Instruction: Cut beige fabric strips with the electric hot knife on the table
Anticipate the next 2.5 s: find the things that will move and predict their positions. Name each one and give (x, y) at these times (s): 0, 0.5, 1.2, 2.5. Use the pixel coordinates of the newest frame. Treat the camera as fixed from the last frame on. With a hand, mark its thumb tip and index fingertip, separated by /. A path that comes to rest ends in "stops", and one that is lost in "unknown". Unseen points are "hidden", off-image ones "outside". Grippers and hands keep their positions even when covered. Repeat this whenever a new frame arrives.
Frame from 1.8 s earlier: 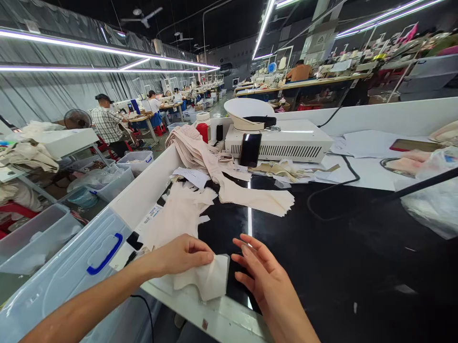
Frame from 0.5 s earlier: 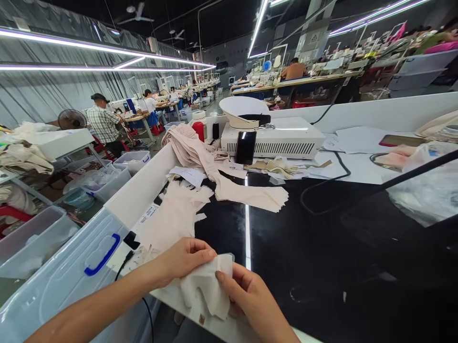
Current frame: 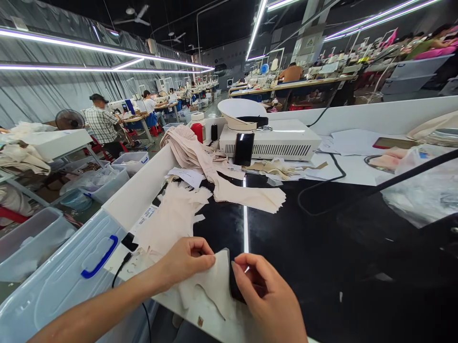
cream fabric piece: (211, 286) (216, 292) (217, 292) (213, 295)
left hand: (219, 260)/(211, 264) (217, 267)/(215, 271) (217, 266)/(215, 270) (214, 268)/(211, 271)
right hand: (232, 261)/(232, 263) (224, 263)/(218, 266) (225, 264)/(219, 266) (232, 263)/(227, 271)

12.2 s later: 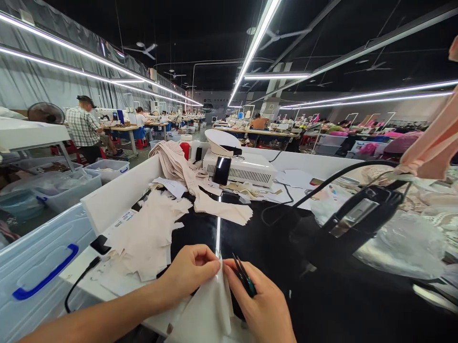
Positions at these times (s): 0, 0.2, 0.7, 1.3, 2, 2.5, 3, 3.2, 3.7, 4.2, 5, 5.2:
cream fabric piece: (208, 310) (209, 309) (208, 315) (207, 319) (207, 324) (207, 319) (202, 328) (201, 330) (201, 332) (200, 333) stops
green-handled thread snips: (244, 275) (242, 279) (240, 284) (244, 283) (242, 291) (262, 286) (233, 311) (231, 312) (231, 309) (232, 311) stops
left hand: (223, 264)/(216, 271) (223, 265)/(218, 272) (221, 269)/(219, 276) (221, 269)/(216, 277) (221, 274)/(215, 279) (224, 268)/(215, 276) (226, 272)/(220, 285) (229, 272)/(222, 286) (230, 273)/(221, 289) stops
right hand: (226, 264)/(219, 263) (224, 268)/(219, 265) (226, 271)/(223, 276) (225, 271)/(221, 272) (229, 276)/(227, 280) (244, 271)/(242, 280) (229, 288)/(217, 313) (228, 290)/(219, 321) (227, 289)/(217, 309) (226, 288)/(217, 301) stops

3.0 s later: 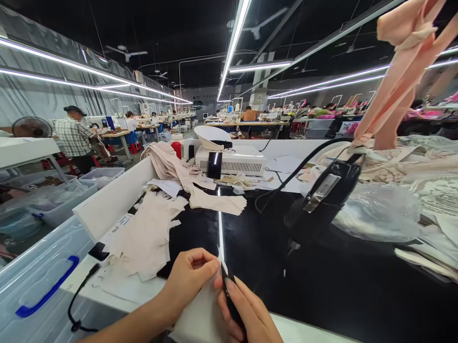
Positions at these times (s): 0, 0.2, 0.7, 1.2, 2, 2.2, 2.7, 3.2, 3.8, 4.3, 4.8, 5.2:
cream fabric piece: (203, 315) (202, 318) (201, 319) (201, 320) (201, 322) (201, 323) (206, 317) (213, 320) (214, 323) (214, 321) (214, 320) (213, 316)
green-handled thread snips: (230, 295) (229, 296) (229, 294) (229, 295) (229, 297) (229, 298) (236, 295) (243, 291) (243, 294) (248, 284) stops
left hand: (222, 261)/(218, 274) (224, 260)/(219, 274) (225, 261)/(219, 277) (225, 261)/(220, 278) (225, 262)/(221, 278) (225, 262)/(222, 278) (223, 264)/(219, 278) (222, 272)/(224, 283) (220, 277)/(221, 289) (223, 278)/(221, 290) (224, 276)/(221, 287) (222, 271)/(217, 282)
right hand: (224, 274)/(217, 300) (223, 276)/(219, 307) (223, 276)/(216, 296) (221, 275)/(216, 289) (222, 276)/(216, 288) (223, 276)/(215, 289) (232, 276)/(220, 286) (227, 277)/(223, 268) (230, 279)/(224, 280) (231, 275)/(228, 286) (230, 274)/(229, 291) (232, 272)/(229, 284)

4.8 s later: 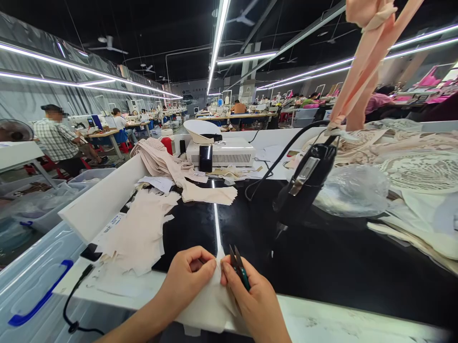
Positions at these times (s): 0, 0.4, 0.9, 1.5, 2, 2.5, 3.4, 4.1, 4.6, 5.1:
cream fabric piece: (209, 304) (208, 301) (209, 305) (209, 308) (207, 309) (203, 310) (200, 308) (202, 309) (202, 312) (203, 313)
left hand: (217, 262)/(214, 273) (214, 258)/(211, 269) (214, 265)/(214, 274) (213, 268)/(215, 275) (219, 271)/(216, 276) (215, 272)/(214, 277) (209, 269)/(207, 274) (212, 268)/(214, 279) (212, 270)/(208, 280) (211, 270)/(207, 277)
right hand: (222, 260)/(222, 276) (224, 258)/(222, 269) (219, 266)/(214, 269) (221, 264)/(221, 279) (221, 265)/(221, 279) (216, 266)/(220, 277) (219, 261)/(226, 278) (216, 269)/(215, 278) (215, 274)/(217, 281) (217, 271)/(222, 278)

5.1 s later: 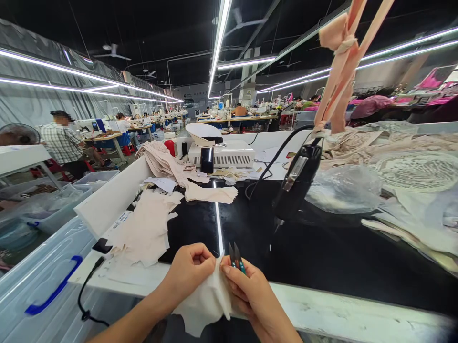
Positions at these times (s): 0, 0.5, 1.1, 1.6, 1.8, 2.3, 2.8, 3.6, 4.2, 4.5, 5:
cream fabric piece: (207, 299) (209, 292) (208, 293) (213, 299) stops
green-handled thread snips: (237, 260) (243, 261) (225, 266) (225, 263) (225, 263) (225, 264) (225, 264) (237, 268) (241, 267) (240, 265) (236, 267)
left hand: (213, 261)/(210, 268) (218, 250)/(210, 263) (219, 248)/(208, 262) (225, 255)/(212, 269) (226, 256)/(213, 269) (227, 253)/(214, 269) (225, 255)/(215, 267) (219, 253)/(210, 265) (225, 256)/(217, 269) (222, 256)/(216, 262) (217, 258)/(209, 266)
right hand: (219, 261)/(224, 269) (224, 254)/(223, 248) (228, 281)/(226, 261) (226, 274)/(224, 261) (226, 275)/(223, 260) (228, 273)/(224, 262) (227, 271)/(218, 265) (235, 259)/(225, 275) (223, 260)/(221, 265) (220, 260)/(222, 271) (217, 263)/(220, 273)

